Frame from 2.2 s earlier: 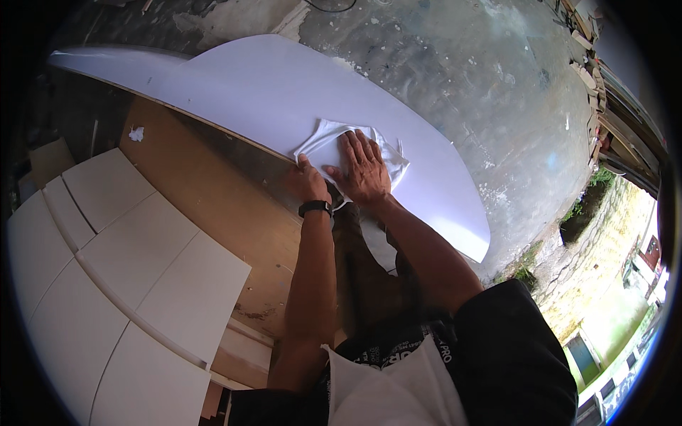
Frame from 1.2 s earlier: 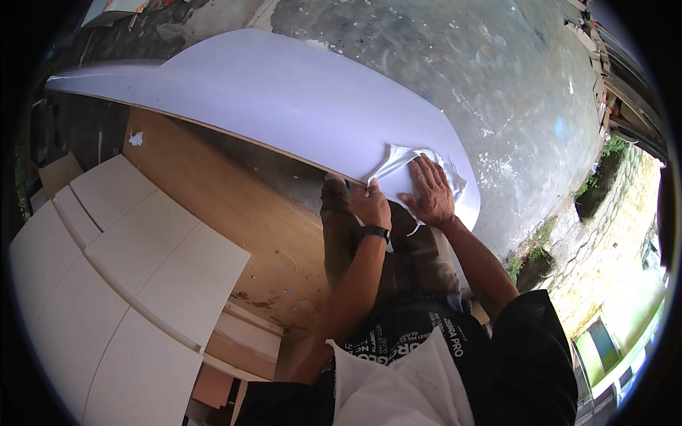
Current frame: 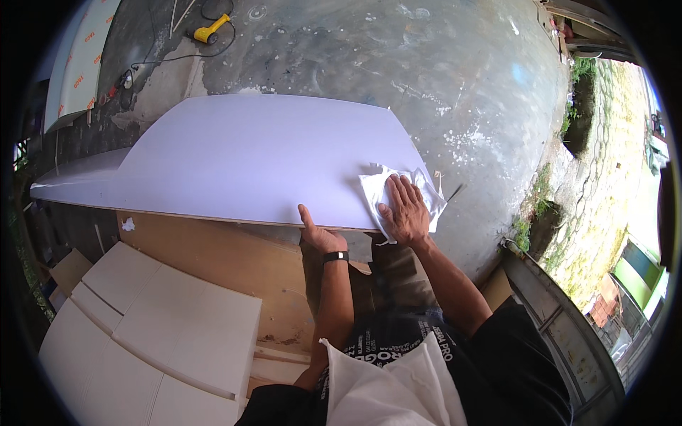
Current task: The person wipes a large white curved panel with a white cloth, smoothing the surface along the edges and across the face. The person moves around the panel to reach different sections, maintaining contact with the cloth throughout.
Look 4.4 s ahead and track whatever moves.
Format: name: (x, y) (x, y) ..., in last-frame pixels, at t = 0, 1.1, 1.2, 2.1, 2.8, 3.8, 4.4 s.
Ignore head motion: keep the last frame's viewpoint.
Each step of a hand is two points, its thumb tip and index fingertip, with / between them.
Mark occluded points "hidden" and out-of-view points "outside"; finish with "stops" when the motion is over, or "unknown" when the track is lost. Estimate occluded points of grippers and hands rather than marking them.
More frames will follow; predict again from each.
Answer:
white cloth: (402, 198) (327, 205) (323, 206) (285, 211) (283, 215) (287, 217) (288, 220)
left hand: (299, 206)/(304, 200) (242, 235)/(263, 235) (244, 234)/(260, 232) (232, 222)/(225, 207) (245, 219)/(238, 199) (252, 227)/(242, 205) (255, 234)/(244, 212)
right hand: (380, 206)/(393, 179) (305, 208)/(325, 185) unknown

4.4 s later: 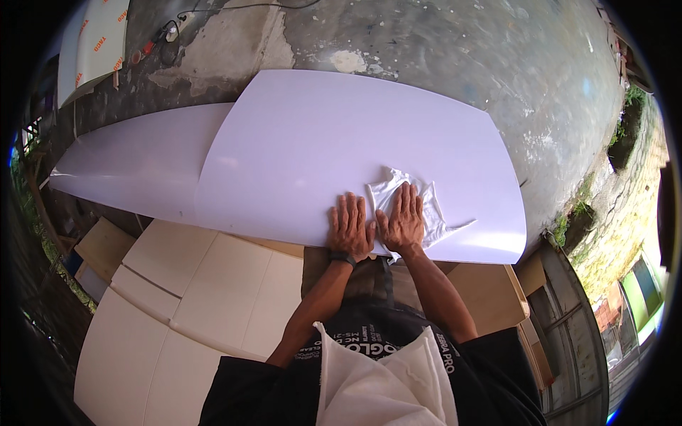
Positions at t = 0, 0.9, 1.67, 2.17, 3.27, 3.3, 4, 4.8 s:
white cloth: (406, 210) (405, 208) (404, 208) (403, 207) (399, 198) (398, 197) (403, 194) (429, 236)
left hand: (372, 222)/(359, 198) (374, 231)/(361, 207) (375, 235)/(361, 212) (376, 239)/(362, 216) (373, 247)/(361, 224) (373, 248)/(361, 224) (379, 259)/(366, 236) (376, 254)/(364, 231)
right hand: (380, 211)/(403, 187) (381, 210)/(400, 186) (381, 210)/(397, 186) (380, 207)/(397, 184) (378, 195)/(393, 174) (377, 194)/(393, 173) (384, 189)/(396, 169) (409, 233)/(428, 213)

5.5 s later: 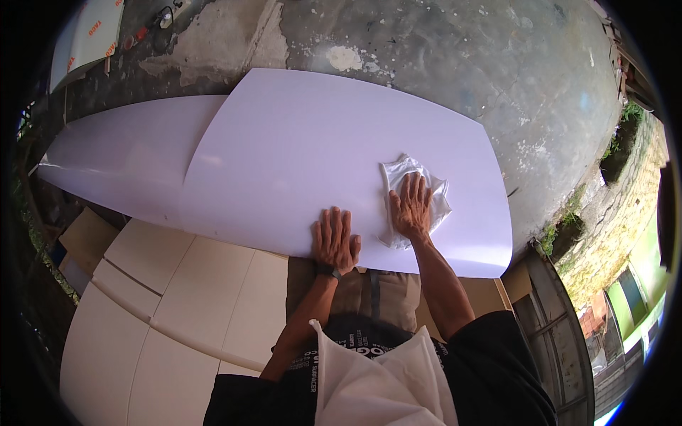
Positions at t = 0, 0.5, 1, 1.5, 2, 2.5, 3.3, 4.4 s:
white cloth: (413, 198) (423, 210) (443, 227) (445, 219) (444, 195) (455, 237) (465, 219) (485, 236)
right hand: (393, 194)/(410, 177) (405, 208)/(424, 191) (424, 224)/(443, 208) (425, 212)/(445, 197) (425, 187)/(441, 176) (440, 237)/(459, 223) (451, 214)/(464, 198) (476, 231)/(488, 217)

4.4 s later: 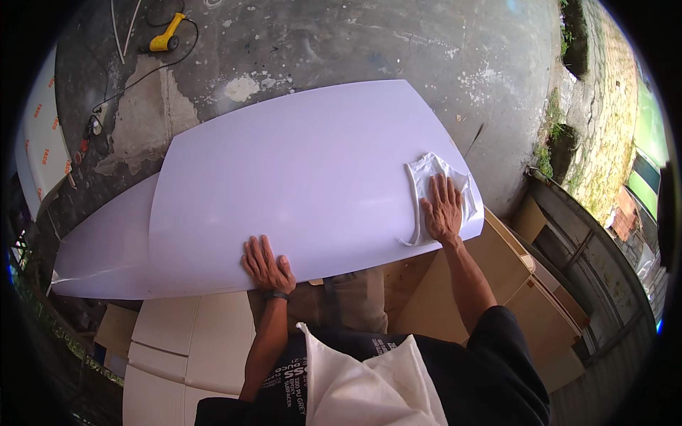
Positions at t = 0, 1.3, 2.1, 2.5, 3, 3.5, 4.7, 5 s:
white cloth: (440, 196) (457, 194) (450, 177) (335, 208) (295, 195) (217, 230) (185, 221) (184, 210)
left hand: (283, 253)/(263, 233) (285, 259)/(264, 241) (287, 258)/(266, 239) (291, 255)/(272, 235) (257, 250)/(232, 242) (157, 281)/(176, 278) (167, 280)/(184, 276) (174, 283)/(190, 278)
right hand: (425, 196)/(435, 174) (446, 199)/(456, 180) (446, 182)/(452, 161) (314, 223)/(317, 194) (276, 212)/(281, 184) (206, 247)/(205, 219) (176, 234)/(178, 208) (174, 223)/(179, 198)

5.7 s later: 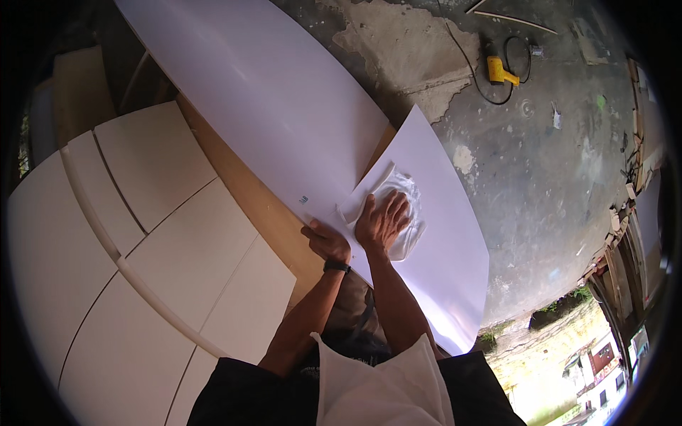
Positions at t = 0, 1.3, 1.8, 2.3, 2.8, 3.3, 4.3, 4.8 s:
white cloth: (388, 211) (397, 226) (404, 206) (410, 232) (420, 268) (418, 264) (426, 256) (403, 253)
left hand: (311, 219)/(316, 227) (314, 218)/(312, 227) (308, 222)/(310, 231) (311, 214)/(305, 220) (412, 292)/(427, 265) (410, 289)/(423, 259) (422, 272)/(427, 246) (398, 282)/(407, 249)
right hand: (371, 198)/(397, 193) (380, 218)/(402, 210) (389, 195)/(405, 190) (402, 225)/(417, 218) (397, 272)/(420, 261) unknown

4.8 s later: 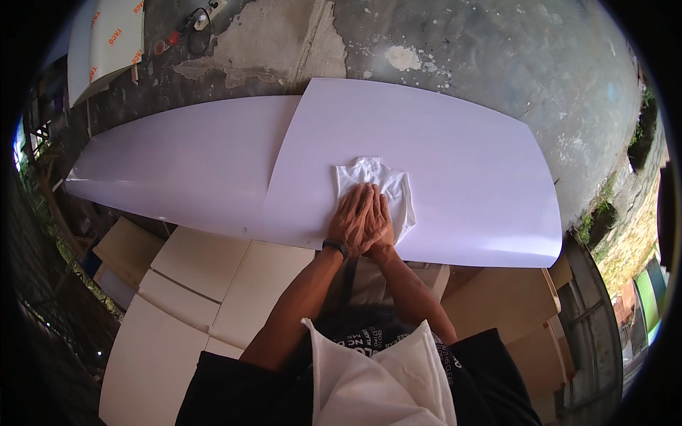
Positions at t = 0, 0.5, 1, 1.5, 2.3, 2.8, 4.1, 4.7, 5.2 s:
white cloth: (374, 196) (372, 193) (371, 180) (369, 187) (347, 185) (346, 180) (332, 182) (322, 186) (329, 186)
left hand: (383, 228)/(369, 191) (379, 217)/(369, 183) (376, 193)/(365, 166) (367, 211)/(355, 181) (344, 197)/(335, 172) (339, 194)/(330, 171) (325, 196)/(321, 172) (307, 205)/(314, 182) (334, 206)/(320, 179)
right hand: (352, 222)/(359, 189) (347, 215)/(357, 182) (351, 205)/(361, 172) (340, 209)/(353, 180) (322, 213)/(330, 176) (323, 206)/(330, 171) (308, 207)/(318, 174) (304, 203)/(314, 173) (315, 202)/(322, 177)

